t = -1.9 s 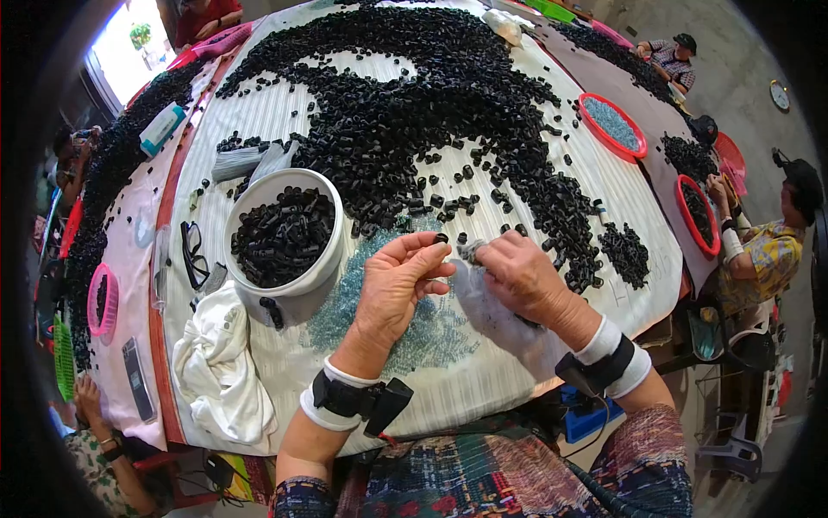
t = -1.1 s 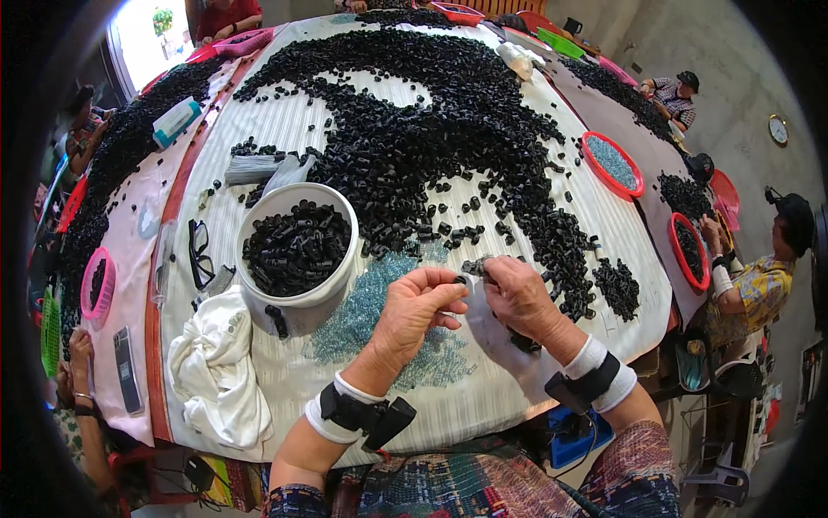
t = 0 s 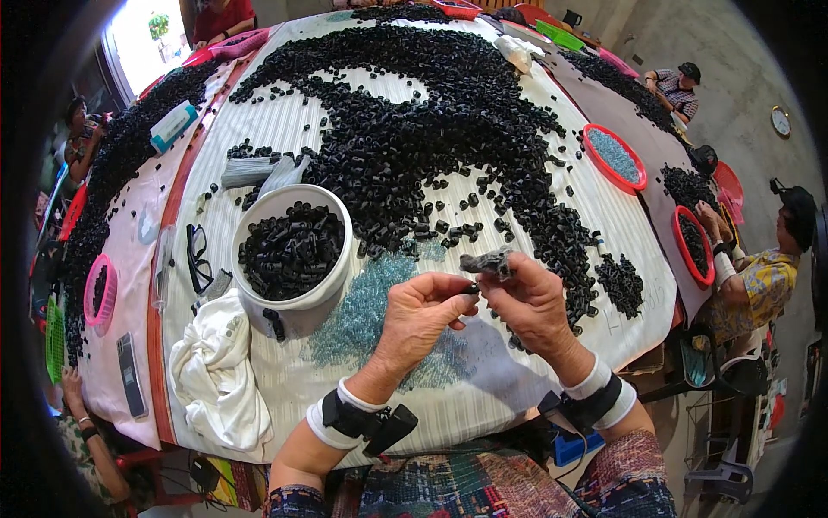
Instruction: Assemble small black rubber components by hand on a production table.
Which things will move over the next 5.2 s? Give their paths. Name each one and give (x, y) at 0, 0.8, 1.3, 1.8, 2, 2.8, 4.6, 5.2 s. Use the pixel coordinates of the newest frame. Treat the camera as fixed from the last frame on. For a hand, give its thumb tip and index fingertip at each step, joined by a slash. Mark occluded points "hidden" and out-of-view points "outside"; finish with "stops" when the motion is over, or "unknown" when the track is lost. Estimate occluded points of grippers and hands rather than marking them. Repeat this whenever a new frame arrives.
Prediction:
small black rubber cap: (472, 289) (460, 277) (440, 264) (450, 263) (454, 267) (466, 278) (470, 292) (473, 295)
left hand: (470, 298)/(468, 285) (457, 284)/(457, 274) (440, 271)/(437, 261) (447, 272)/(443, 263) (450, 275)/(448, 266) (461, 287)/(461, 276) (463, 292)/(467, 292) (471, 295)/(478, 298)
right hand: (485, 282)/(494, 280) (484, 282)/(478, 266) (497, 258)/(494, 251) (472, 270)/(465, 259) (482, 261)/(481, 250) (487, 276)/(490, 269) (469, 304)/(485, 290) (474, 311)/(489, 293)

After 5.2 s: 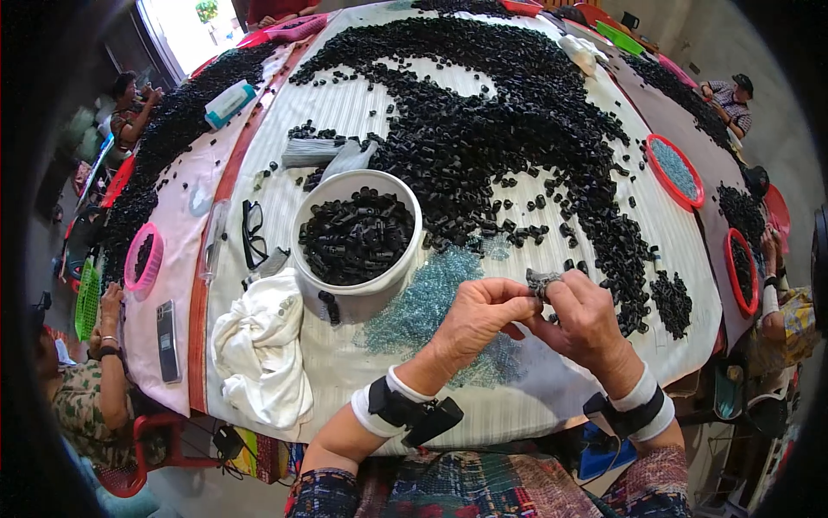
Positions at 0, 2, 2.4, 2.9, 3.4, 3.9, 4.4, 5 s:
small black rubber cap: hidden (500, 251) (510, 268) (530, 287) (531, 289) (532, 288) (532, 287) (515, 271)
left hand: (533, 296)/(538, 300) (492, 257)/(492, 245) (503, 273)/(504, 263) (525, 297)/(527, 284) (526, 298)/(526, 285) (528, 299)/(529, 285) (529, 299)/(529, 283) (513, 278)/(511, 269)
right hand: (533, 312)/(551, 296) (520, 317)/(510, 309) (540, 305)/(536, 282) (556, 286)/(561, 250) (547, 282)/(554, 265) (549, 290)/(555, 280) (547, 289)/(552, 279) (580, 282)/(577, 272)

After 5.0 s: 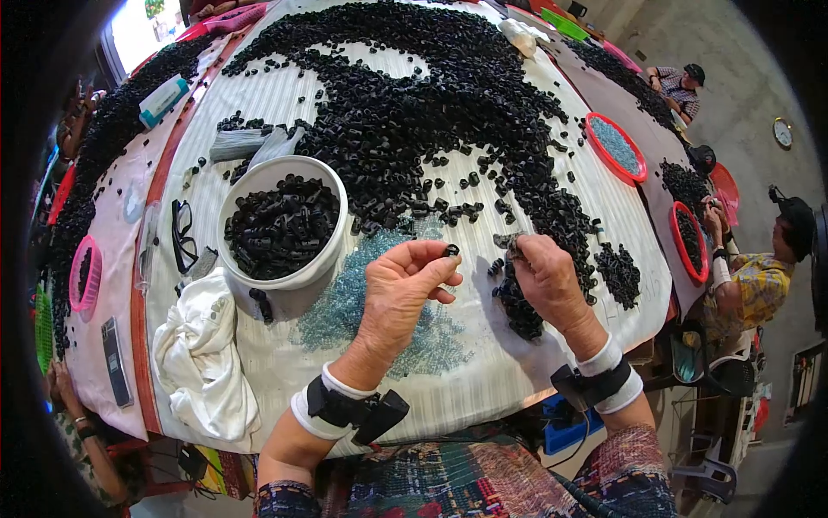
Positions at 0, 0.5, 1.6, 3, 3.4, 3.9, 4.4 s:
small black rubber cap: (452, 251) (454, 254) (471, 256) (470, 265) stops
left hand: (450, 259)/(447, 250) (453, 263)/(451, 252) (466, 267)/(464, 256) (466, 276)/(467, 264) (467, 275)/(467, 266) (465, 276)/(465, 270) (456, 273)/(460, 271)
right hand: (522, 260)/(518, 249) (496, 274)/(492, 268) (493, 257)/(490, 246) (486, 261)/(496, 250) (485, 267)/(494, 259) (488, 279)/(489, 268) (454, 296)/(470, 264)

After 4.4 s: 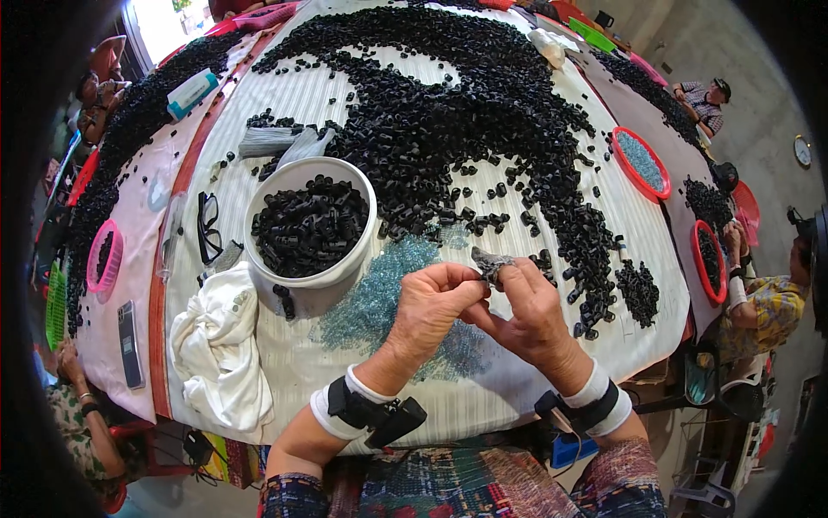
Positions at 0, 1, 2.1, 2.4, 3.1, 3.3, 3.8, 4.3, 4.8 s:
small black rubber cap: hidden hidden hidden hidden (455, 254) (452, 253) (462, 257) (463, 256) (488, 272)
left hand: (479, 283)/(483, 281) (498, 295)/(502, 296) (462, 258)/(466, 258) (483, 282)/(483, 277) (446, 250)/(450, 245) (439, 248)/(439, 241) (452, 253)/(456, 247) (452, 254)/(455, 246) (476, 278)/(480, 264)
right hand: (476, 305)/(494, 275) (491, 305)/(512, 285) (529, 264)/(535, 247) (534, 268)/(537, 246) (510, 270)/(507, 246) (496, 283)/(496, 271) (537, 279)/(538, 267) (491, 293)/(488, 280) (522, 268)/(529, 249)

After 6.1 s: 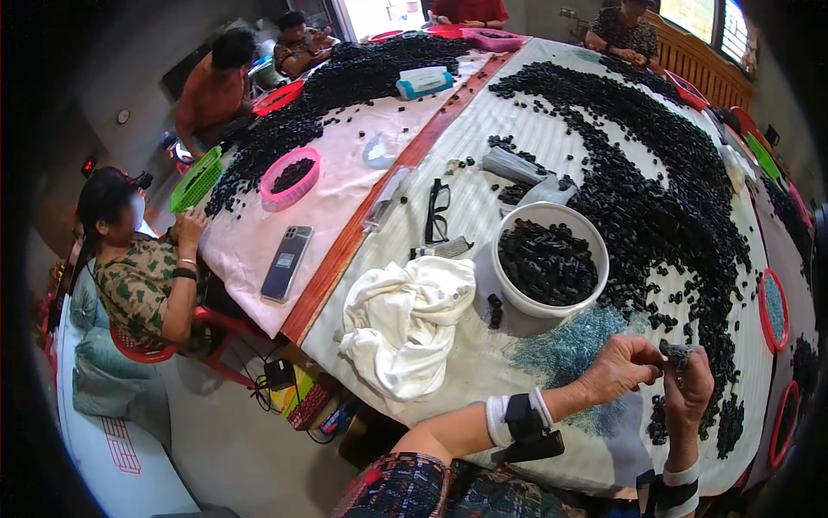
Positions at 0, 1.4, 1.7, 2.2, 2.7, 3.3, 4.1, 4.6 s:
small black rubber cap: (662, 364) (663, 365) (659, 365) (651, 365) (652, 366) (647, 351) (658, 359) (653, 362)
left hand: (656, 371)/(660, 364) (656, 370)/(661, 362) (646, 367)/(653, 360) (646, 371)/(648, 362) (647, 372)/(648, 364) (645, 357)/(644, 349) (655, 365)/(655, 359) (649, 369)/(649, 360)

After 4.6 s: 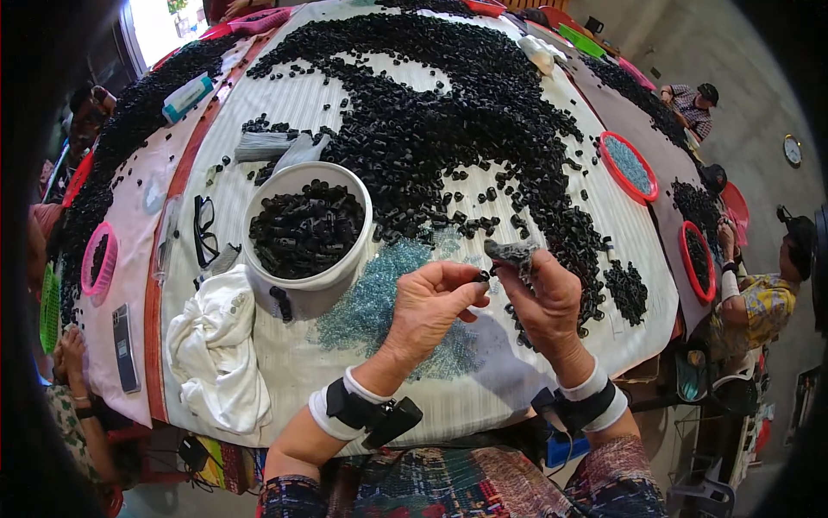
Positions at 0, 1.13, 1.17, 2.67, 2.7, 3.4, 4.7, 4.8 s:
left hand: (481, 286)/(479, 275) (480, 286)/(480, 282) (480, 286)/(479, 281) (473, 284)/(478, 286) (474, 283)/(479, 285) (474, 286)/(480, 290) (484, 290)/(489, 290) (477, 285)/(491, 289)
right hand: (501, 272)/(506, 258) (501, 289)/(502, 283) (500, 288)/(501, 282) (476, 296)/(494, 290) (478, 294)/(494, 289) (479, 297)/(503, 290) (486, 303)/(490, 289) (492, 298)/(494, 283)

